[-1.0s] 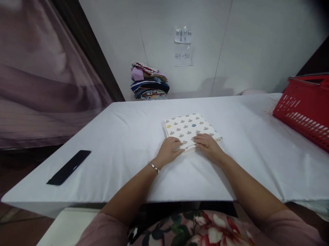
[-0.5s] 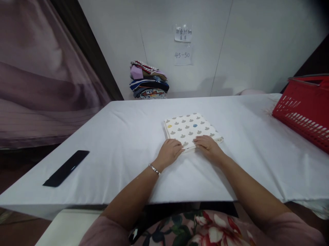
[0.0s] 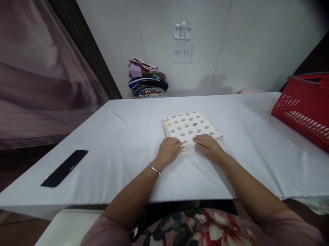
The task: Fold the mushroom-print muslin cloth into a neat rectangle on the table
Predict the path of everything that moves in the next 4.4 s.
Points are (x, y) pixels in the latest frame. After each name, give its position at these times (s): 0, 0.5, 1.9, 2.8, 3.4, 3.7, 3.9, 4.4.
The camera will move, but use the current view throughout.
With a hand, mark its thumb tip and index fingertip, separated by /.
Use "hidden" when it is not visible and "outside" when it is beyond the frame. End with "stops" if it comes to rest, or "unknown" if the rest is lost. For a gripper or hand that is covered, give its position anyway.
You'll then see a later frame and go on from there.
folded white mushroom-print muslin cloth: (191, 129) (191, 129) (191, 129) (188, 131) (195, 134) (204, 136) stops
left hand: (183, 147)/(184, 146) (183, 148)/(183, 147) (183, 149)/(184, 149) (174, 140)/(173, 136) (185, 144)/(175, 136) (197, 150)/(189, 143) (178, 139)/(174, 136) (176, 131)/(175, 127)
right hand: (197, 144)/(192, 142) (198, 144)/(191, 141) (199, 143)/(192, 141) (207, 128)/(209, 124) (209, 127)/(210, 119) (215, 123)/(216, 116) (198, 132)/(198, 125) (190, 146)/(188, 135)

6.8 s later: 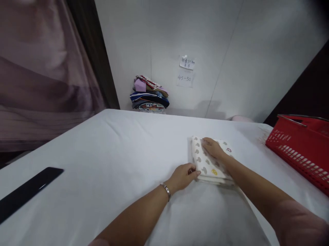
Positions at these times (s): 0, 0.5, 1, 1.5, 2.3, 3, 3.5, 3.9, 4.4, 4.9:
folded white mushroom-print muslin cloth: (213, 160) (217, 159) (218, 160) (216, 159) (185, 155) (188, 155) (194, 155) (196, 156) stops
left hand: (200, 173)/(197, 175) (198, 172)/(196, 176) (200, 177)/(201, 173) (194, 159)/(190, 157) (163, 144)/(160, 141) (174, 173)/(183, 166) (166, 170)/(167, 163) (173, 178)/(167, 171) (171, 179)/(167, 170) (171, 174)/(166, 169)
right hand: (204, 144)/(203, 139) (195, 152)/(192, 147) (198, 164)/(193, 158) (247, 172)/(244, 165) (235, 178)/(227, 172) (216, 155)/(209, 148) (218, 169)/(211, 160) (179, 178)/(175, 174) (177, 174)/(172, 174) (176, 179)/(171, 176)

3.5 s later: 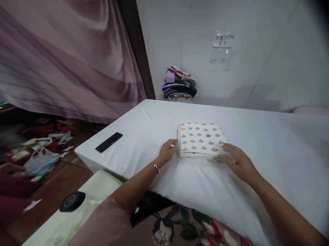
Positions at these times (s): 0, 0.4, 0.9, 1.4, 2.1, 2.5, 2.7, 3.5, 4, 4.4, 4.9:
left hand: (176, 147)/(179, 143) (181, 154)/(179, 149) (180, 155)/(178, 148) (180, 150)/(178, 147) (183, 135)/(180, 137) (185, 129)/(181, 133) (182, 128)/(180, 131) (190, 131)/(186, 125) (190, 131)/(187, 126) (196, 140)/(193, 134) (194, 150)/(194, 147)
right hand: (224, 157)/(220, 148) (185, 154)/(183, 151) (184, 151)/(180, 151) (182, 154)/(179, 152) (185, 157)/(179, 151) (186, 157)/(178, 151) (185, 157)/(178, 150) (184, 158)/(180, 151) (212, 144)/(210, 139) (220, 140)/(223, 135) (216, 142)/(214, 138)

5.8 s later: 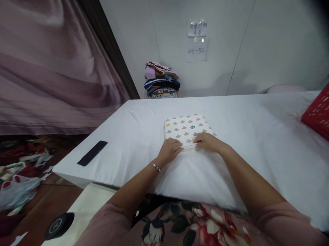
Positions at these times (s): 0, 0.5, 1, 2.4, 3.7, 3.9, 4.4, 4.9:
left hand: (183, 148)/(183, 146) (182, 148)/(182, 147) (182, 148)/(183, 146) (180, 148)/(182, 146) (187, 149)/(191, 142) (187, 149)/(191, 144) (186, 147)/(191, 147) (182, 133)/(184, 129)
right hand: (199, 146)/(197, 148) (197, 144)/(196, 148) (198, 146)/(195, 147) (198, 145)/(198, 150) (206, 135)/(202, 134) (206, 135)/(203, 133) (190, 139)/(189, 134) (188, 141)/(188, 135)

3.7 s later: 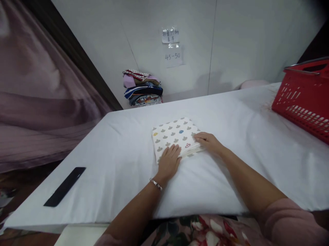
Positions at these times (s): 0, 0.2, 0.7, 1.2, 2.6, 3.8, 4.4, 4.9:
folded white mushroom-print muslin cloth: (177, 138) (176, 138) (175, 138) (176, 139) (176, 142) (188, 140) stops
left hand: (180, 157)/(182, 149) (179, 157)/(182, 151) (178, 156)/(183, 155) (171, 142)/(172, 137) (166, 129)/(162, 125) (169, 137)/(164, 138) (163, 139)/(167, 139) (164, 145)/(169, 140)
right hand: (196, 139)/(192, 139) (196, 139)/(193, 137) (181, 146)/(179, 140) (179, 149)/(178, 141) unknown

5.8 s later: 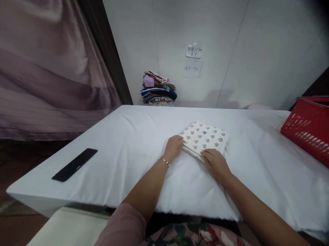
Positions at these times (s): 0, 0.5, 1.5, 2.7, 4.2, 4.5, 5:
folded white mushroom-print muslin cloth: (204, 141) (204, 140) (201, 139) (194, 135) stops
left hand: (181, 144)/(186, 143) (188, 147)/(194, 147) (185, 148)/(191, 145) (175, 140)/(181, 138) (182, 148)/(184, 142) (182, 144)/(185, 142) (185, 143)/(187, 144)
right hand: (204, 156)/(199, 154) (203, 156)/(199, 153) (201, 158)/(197, 155) (231, 145)/(232, 141) (216, 147)/(215, 140) (210, 145)/(206, 141) (204, 142)/(199, 142)

